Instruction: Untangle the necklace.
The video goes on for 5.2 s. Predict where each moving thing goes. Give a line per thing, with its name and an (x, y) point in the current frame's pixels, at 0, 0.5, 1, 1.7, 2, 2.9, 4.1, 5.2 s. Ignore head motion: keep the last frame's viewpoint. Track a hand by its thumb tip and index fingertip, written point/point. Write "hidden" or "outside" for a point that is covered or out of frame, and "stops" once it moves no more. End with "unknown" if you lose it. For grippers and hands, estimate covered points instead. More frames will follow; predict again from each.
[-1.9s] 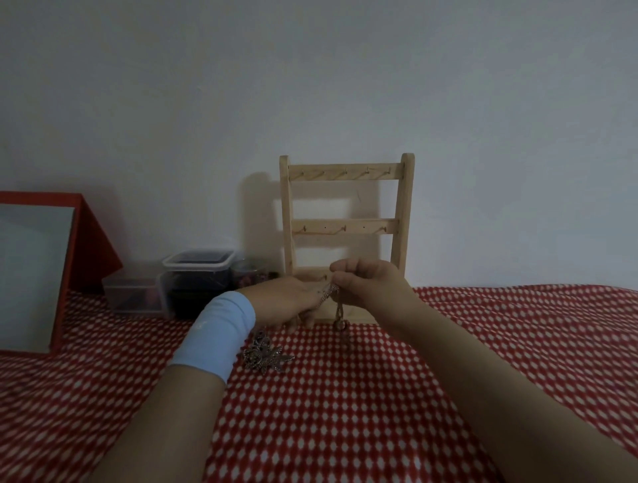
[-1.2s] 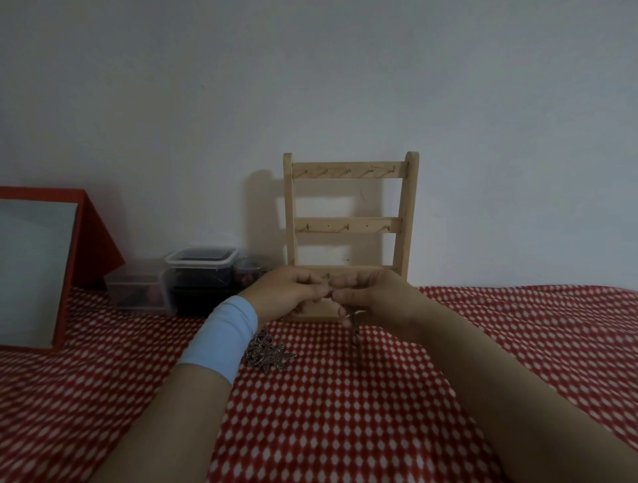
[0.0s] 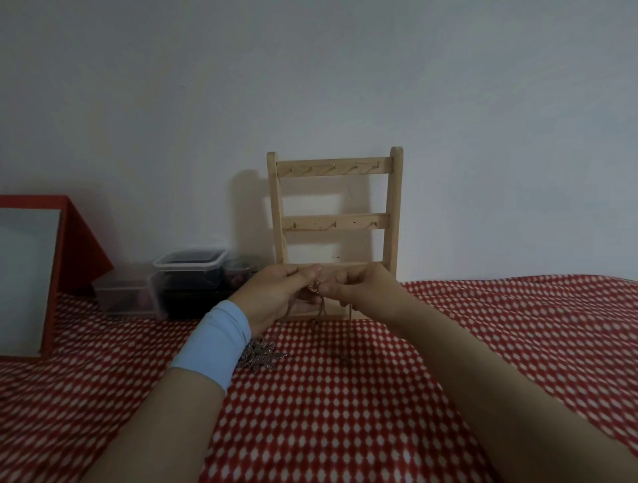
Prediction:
thin rose-gold necklace with ring pendant: (320, 302) (317, 306) (315, 298) (303, 298) (321, 332) (322, 343) (334, 355) (315, 308)
left hand: (319, 267)/(328, 275) (312, 267)/(318, 280) (313, 295)/(313, 295) (296, 290)/(294, 296) (307, 318)/(299, 322) (316, 345)/(311, 347) (320, 338)/(321, 341) (323, 292)/(329, 296)
right hand: (323, 286)/(323, 292) (325, 285)/(324, 298) (338, 256)/(329, 272) (344, 302)/(363, 311) (356, 336)/(373, 323) (332, 336)/(333, 336) (331, 339)/(329, 345) (333, 289)/(329, 289)

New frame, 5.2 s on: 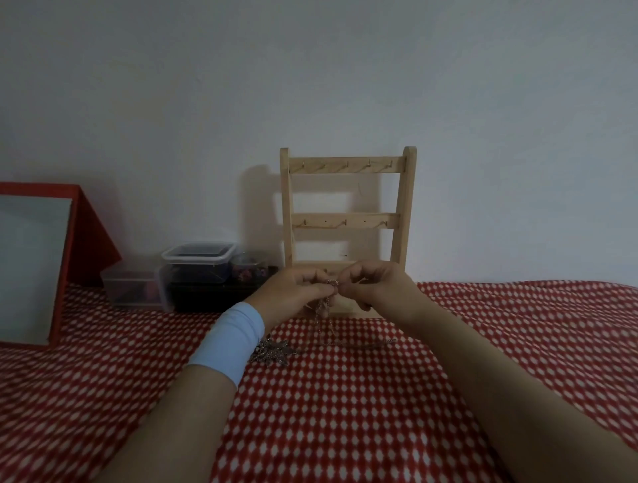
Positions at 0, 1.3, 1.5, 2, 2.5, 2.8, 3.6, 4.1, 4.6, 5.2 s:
thin rose-gold necklace with ring pendant: (324, 305) (326, 310) (328, 309) (337, 309) (338, 316) (336, 316) (334, 319) (341, 318) (337, 318) (328, 303)
left hand: (333, 290)/(339, 293) (330, 280)/(327, 304) (330, 280)/(328, 302) (335, 298)/(330, 320) (334, 295)/(337, 289) (335, 295)/(336, 298) (337, 288)/(338, 298) (334, 302)/(337, 312) (323, 278)/(320, 289) (310, 259)/(307, 278)
right hand: (342, 286)/(339, 286) (331, 291)/(334, 311) (335, 292)/(331, 308) (344, 285)/(338, 294) (342, 290)/(342, 304) (339, 286)/(341, 303) (335, 293)/(336, 304) (336, 290)/(336, 311) (340, 286)/(339, 309) (364, 299)/(364, 301)

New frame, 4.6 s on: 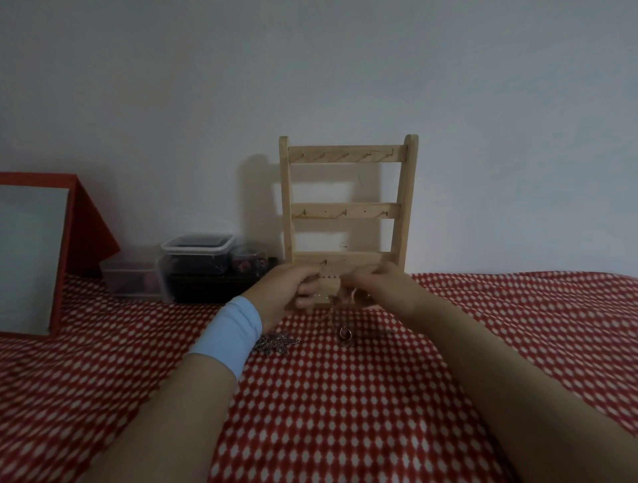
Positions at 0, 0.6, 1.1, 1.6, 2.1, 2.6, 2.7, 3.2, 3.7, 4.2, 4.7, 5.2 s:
thin rose-gold necklace with ring pendant: (337, 309) (328, 294) (339, 284) (357, 351) (351, 350) (342, 302) (334, 307) (304, 328) (282, 319) (300, 306) (336, 284) (296, 303)
chunky silver chain with leaf pendant: (274, 344) (274, 344) (274, 344) (274, 344) (314, 343) (282, 330) (263, 330) (223, 331) (233, 313) (232, 323) (252, 318) (257, 326)
left hand: (324, 269)/(320, 280) (310, 250)/(308, 269) (321, 257)/(321, 276) (322, 314)/(341, 305) (310, 339)/(305, 327) (287, 309)/(282, 324) (290, 306)/(278, 321) (254, 331)/(252, 324) (259, 278)/(254, 304) (253, 308)/(249, 312) (301, 301)/(297, 315) (300, 314)/(306, 303)
right hand: (340, 276)/(340, 299) (364, 290)/(365, 292) (366, 291)/(382, 293) (380, 322)/(384, 345) (338, 320)/(342, 322) (353, 263)/(350, 268) (352, 262)/(344, 266) (353, 309)/(357, 308) (304, 320)/(300, 324) (306, 281)/(311, 295) (320, 251)/(316, 251) (300, 294)/(287, 285)

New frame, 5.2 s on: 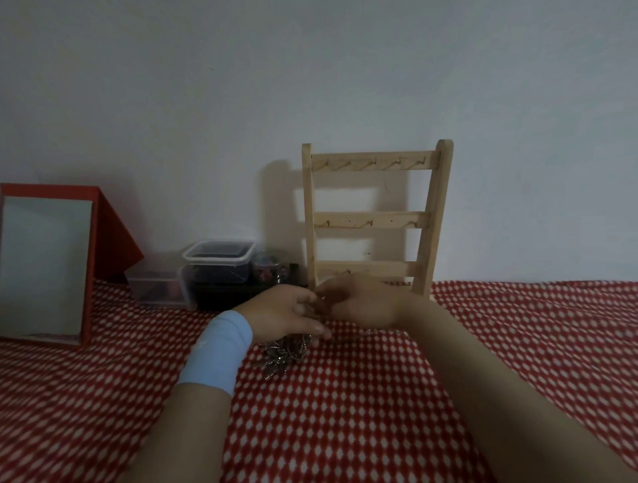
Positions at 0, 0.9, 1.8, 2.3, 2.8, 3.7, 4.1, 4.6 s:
thin rose-gold necklace with ring pendant: (319, 319) (321, 303) (326, 310) (336, 298) (333, 293) (341, 327) (374, 328) (389, 336)
chunky silver chain with leaf pendant: (284, 354) (289, 337) (279, 339) (273, 338) (267, 339) (256, 355) (273, 358) (298, 363)
left hand: (324, 331)/(330, 318) (320, 301)/(322, 312) (320, 304)/(324, 306) (312, 298)/(314, 306) (312, 290)/(314, 312) (300, 337)/(305, 329) (364, 323)/(363, 326) (372, 340)/(370, 342)
right hand: (324, 310)/(309, 298) (329, 298)/(323, 297) (330, 292)/(331, 307) (349, 252)/(345, 279) (352, 250)/(342, 265) (343, 278)/(348, 278) (360, 292)/(354, 286) (391, 295)/(376, 296)

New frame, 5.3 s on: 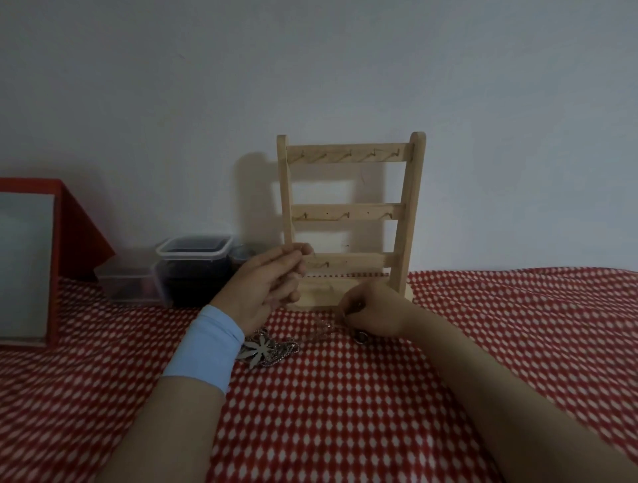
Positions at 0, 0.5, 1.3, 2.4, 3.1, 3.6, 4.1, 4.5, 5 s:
thin rose-gold necklace with ring pendant: (324, 319) (327, 281) (358, 321) (367, 354) (337, 326) (328, 329) (326, 305) (325, 306) (324, 333)
chunky silver chain with leaf pendant: (264, 351) (264, 351) (264, 351) (300, 350) (277, 344) (265, 341) (251, 343) (223, 345) (227, 350)
left hand: (299, 256)/(314, 255) (314, 231)/(319, 244) (347, 304)/(358, 317) (290, 349)/(295, 326) (315, 319)/(326, 324) (314, 302)/(320, 301) (286, 292)/(287, 309) (276, 290)/(277, 295) (262, 321)/(259, 312)
right hand: (346, 319)/(336, 320) (321, 312)/(310, 316) (357, 297)/(365, 319) (354, 342)/(354, 343) (334, 312)/(336, 323) (321, 318)/(313, 314) (342, 278)/(342, 289) (352, 281)/(355, 287) (369, 313)/(360, 311)

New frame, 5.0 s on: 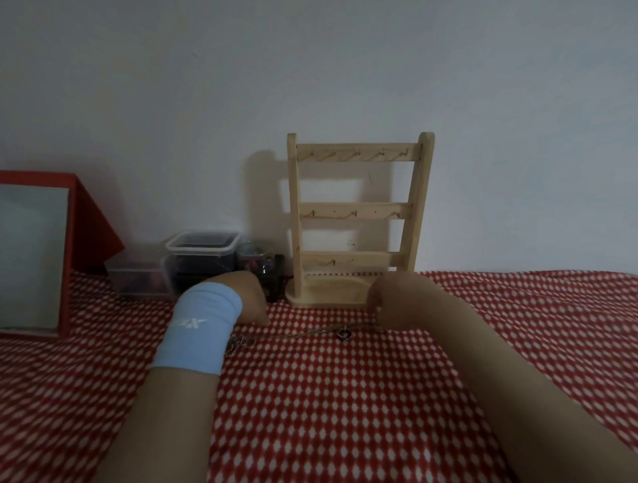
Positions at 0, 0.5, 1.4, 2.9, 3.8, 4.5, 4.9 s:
thin rose-gold necklace with ring pendant: (329, 330) (334, 321) (322, 293) (320, 283) (324, 302) (326, 292) (339, 294)
left hand: (268, 317)/(265, 308) (312, 300)/(313, 307) (309, 266)/(313, 282) (289, 256)/(295, 269) (332, 285)/(339, 278) (310, 262)/(318, 271) (302, 267)/(307, 276)
right hand: (374, 311)/(365, 309) (322, 309)/(326, 314) (336, 278)/(338, 284) (375, 289)/(339, 275) (335, 289)/(326, 271) (341, 285)/(330, 269) (353, 272)/(339, 266)

